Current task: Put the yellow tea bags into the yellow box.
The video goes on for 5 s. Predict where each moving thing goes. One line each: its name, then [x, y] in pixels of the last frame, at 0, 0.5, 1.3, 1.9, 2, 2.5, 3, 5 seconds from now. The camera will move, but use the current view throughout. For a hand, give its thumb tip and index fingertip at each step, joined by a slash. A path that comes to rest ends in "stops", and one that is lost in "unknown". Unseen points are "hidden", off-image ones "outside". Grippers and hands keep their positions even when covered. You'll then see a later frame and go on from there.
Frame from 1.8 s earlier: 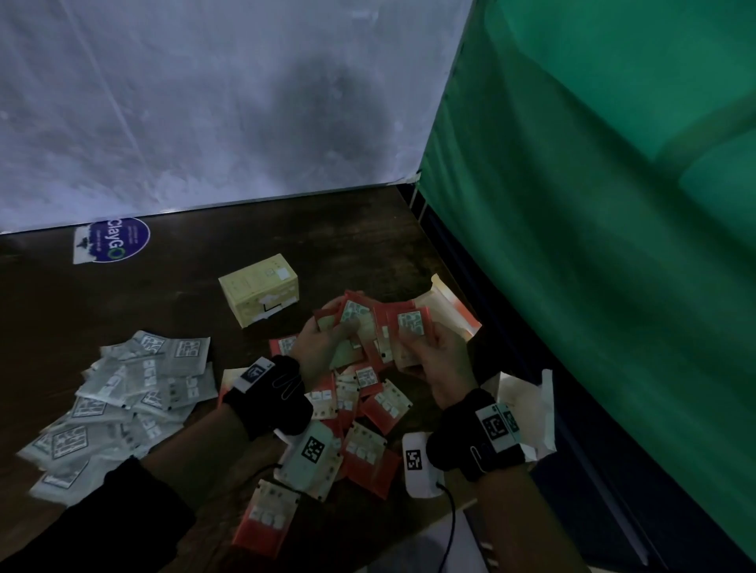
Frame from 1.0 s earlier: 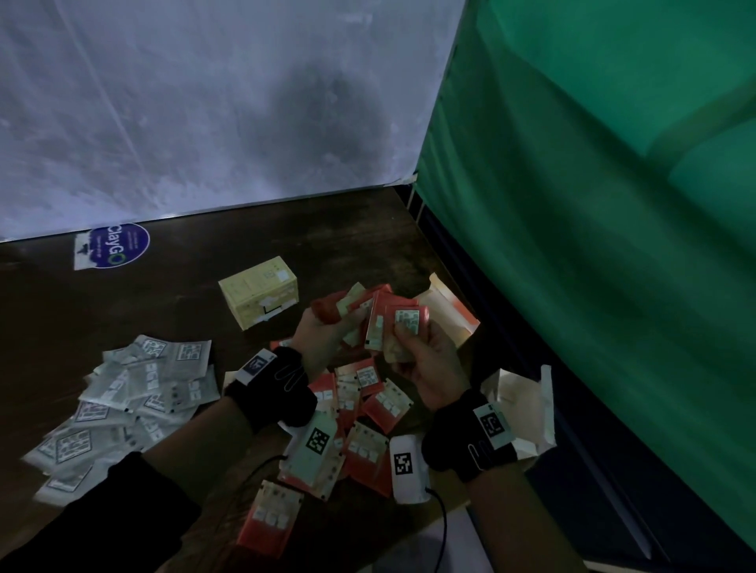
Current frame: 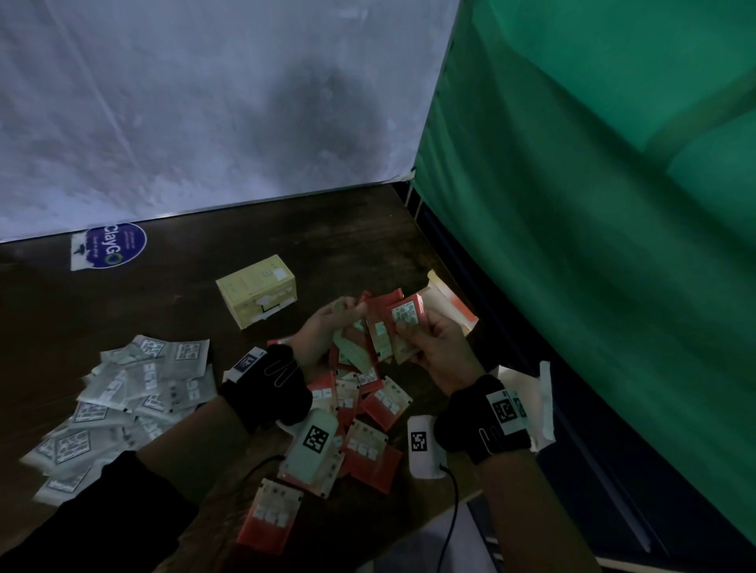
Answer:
bunch of red tea bags: [378, 328] [384, 322] [384, 315] [376, 323] [378, 325] [360, 328] [356, 343] hidden
left hand: [373, 308]/[370, 314] [359, 309]/[368, 287] [369, 303]/[375, 281] [348, 275]/[367, 289] [369, 282]/[385, 291] [363, 294]/[372, 286] [373, 318]/[388, 323] unknown
right hand: [401, 320]/[393, 315] [411, 312]/[401, 305] [402, 312]/[391, 314] [396, 317]/[394, 311] [385, 317]/[384, 312] [370, 319]/[374, 320] [343, 385]/[352, 305] unknown

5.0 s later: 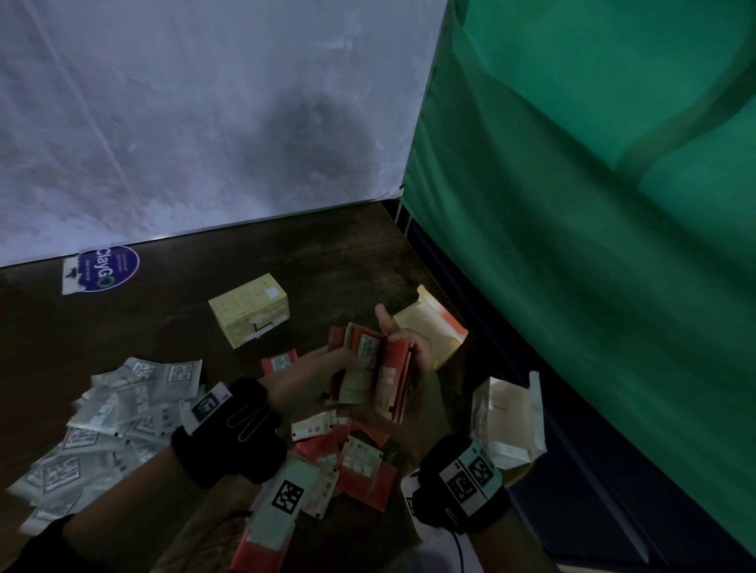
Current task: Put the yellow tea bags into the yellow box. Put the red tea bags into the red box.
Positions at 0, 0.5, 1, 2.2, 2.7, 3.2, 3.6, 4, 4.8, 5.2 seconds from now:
open red tea box: [432, 327] [432, 327] [432, 327] [434, 325] [427, 329] [419, 338] stops
bunch of red tea bags: hidden hidden [386, 352] [413, 327] [411, 335] [410, 342] stops
bunch of red tea bags: hidden hidden hidden hidden hidden hidden hidden hidden [330, 400] [310, 397]

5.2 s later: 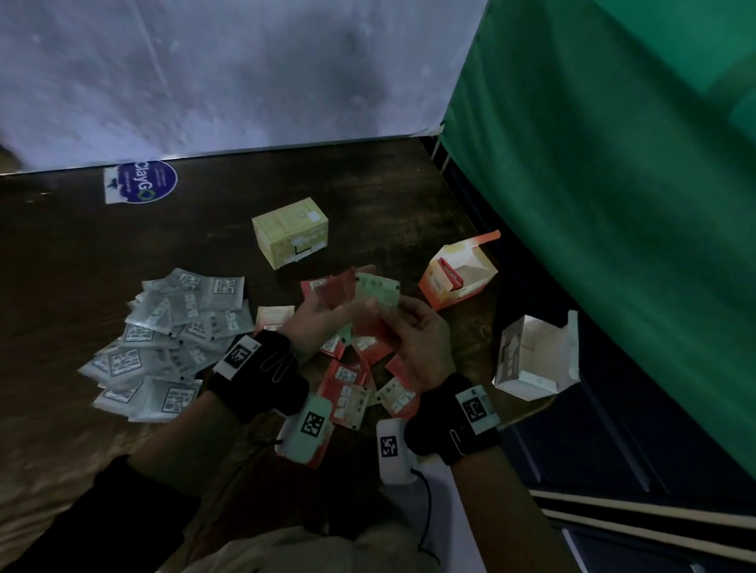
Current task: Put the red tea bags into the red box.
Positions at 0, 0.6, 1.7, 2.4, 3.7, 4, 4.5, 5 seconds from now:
bunch of red tea bags: [364, 307] [330, 403] [364, 340] [368, 298] [379, 277] [371, 282] [336, 296] [353, 286]
left hand: [378, 298]/[376, 276] [320, 446]/[333, 391] [353, 328]/[353, 317] [354, 297]/[366, 301] [330, 274]/[332, 266] [337, 264]/[349, 269] [342, 286]/[358, 285] [339, 255]/[357, 255]
right hand: [381, 307]/[383, 300] [338, 409]/[348, 351] [369, 344]/[354, 342] [365, 306]/[361, 299] [403, 271]/[407, 274] [388, 278]/[391, 279] [357, 320]/[351, 305] [371, 285]/[388, 286]

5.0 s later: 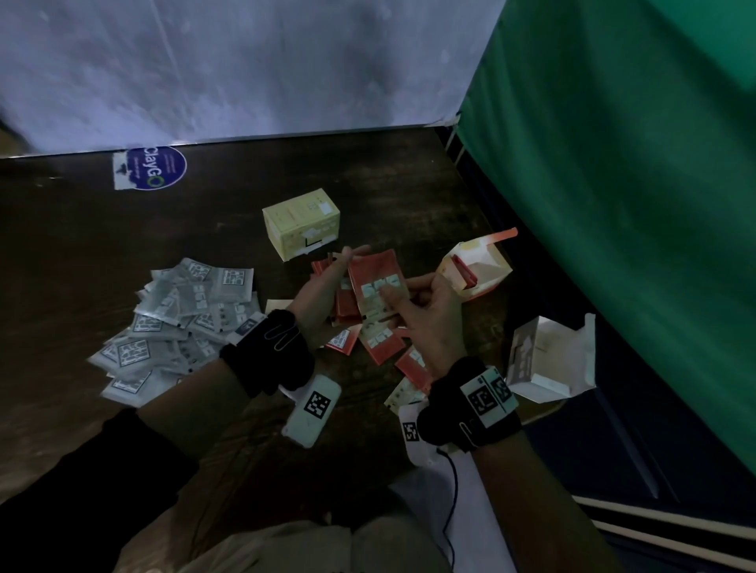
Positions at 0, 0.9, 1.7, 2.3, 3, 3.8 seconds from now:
open red tea box: [475, 267] [475, 267] [475, 267] [483, 254] [476, 271] [472, 275]
bunch of red tea bags: [369, 286] [368, 306] [442, 307] [500, 259] [469, 273] [472, 273]
left hand: [353, 252]/[371, 252] [391, 292]/[396, 300] [435, 343]/[436, 243] [451, 302]/[466, 287] [424, 303]/[443, 279] [388, 316]/[397, 340]
right hand: [385, 284]/[402, 285] [350, 344]/[369, 267] [435, 296]/[442, 287] [497, 260]/[512, 248] [483, 264]/[486, 258] [423, 345]/[411, 324]

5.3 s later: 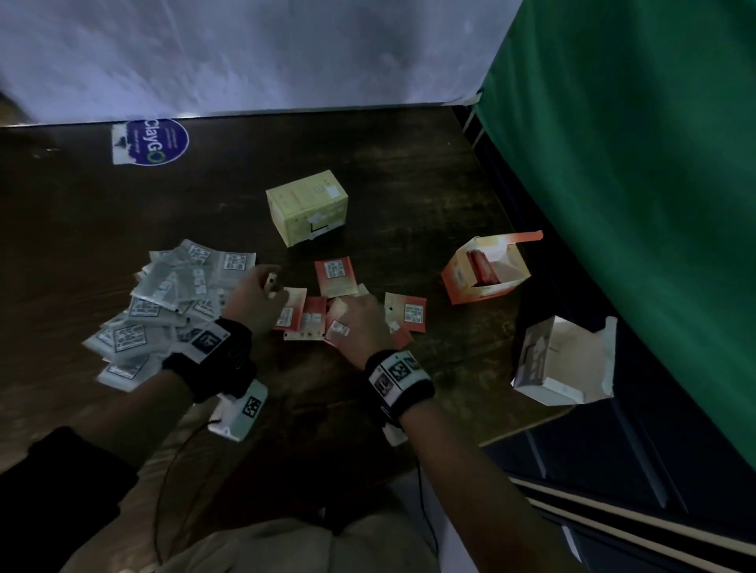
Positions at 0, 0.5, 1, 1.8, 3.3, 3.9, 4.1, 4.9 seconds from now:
bunch of red tea bags: [339, 332] [355, 322] [355, 312] [341, 304] [338, 287] [301, 320] [304, 323] [335, 312]
left hand: [284, 292]/[277, 270] [314, 331]/[307, 281] [341, 312]/[344, 307] [327, 252]/[343, 280] [357, 279]/[345, 243] [286, 358]/[299, 300] [287, 357]/[300, 303] [352, 299]/[352, 292]
right hand: [331, 331]/[341, 301] [365, 307]/[358, 312] [374, 301]/[375, 299] [356, 294]/[361, 290] [362, 292]/[375, 295] [387, 339]/[406, 308] [402, 333]/[407, 322] [351, 304]/[342, 314]

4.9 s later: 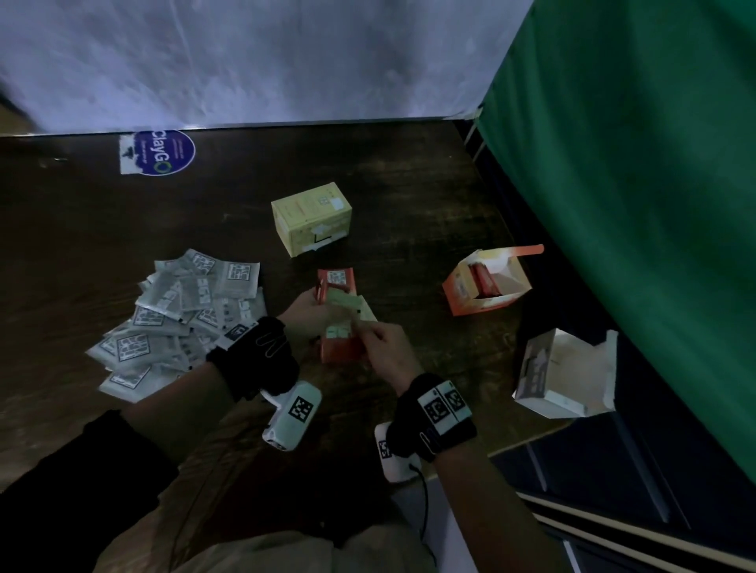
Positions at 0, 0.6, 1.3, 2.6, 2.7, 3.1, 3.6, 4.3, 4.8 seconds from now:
bunch of red tea bags: [339, 324] [344, 276] [380, 314] [393, 328] [399, 323] [414, 338] [480, 319] [515, 276] [495, 272]
left hand: [356, 311]/[356, 304] [350, 290]/[335, 257] [366, 295]/[360, 300] [421, 302]/[420, 302] [426, 329]/[423, 313] [433, 330]/[435, 332] [484, 303]/[483, 300] [473, 304]/[496, 281] [468, 277]/[484, 264]
right hand: [355, 316]/[346, 326] [348, 331]/[378, 307] [391, 322]/[393, 313] [363, 374]/[388, 264] [370, 362]/[390, 281] [385, 373]/[401, 300] [452, 327]/[480, 293] [497, 286]/[528, 266] [511, 259]/[518, 251]

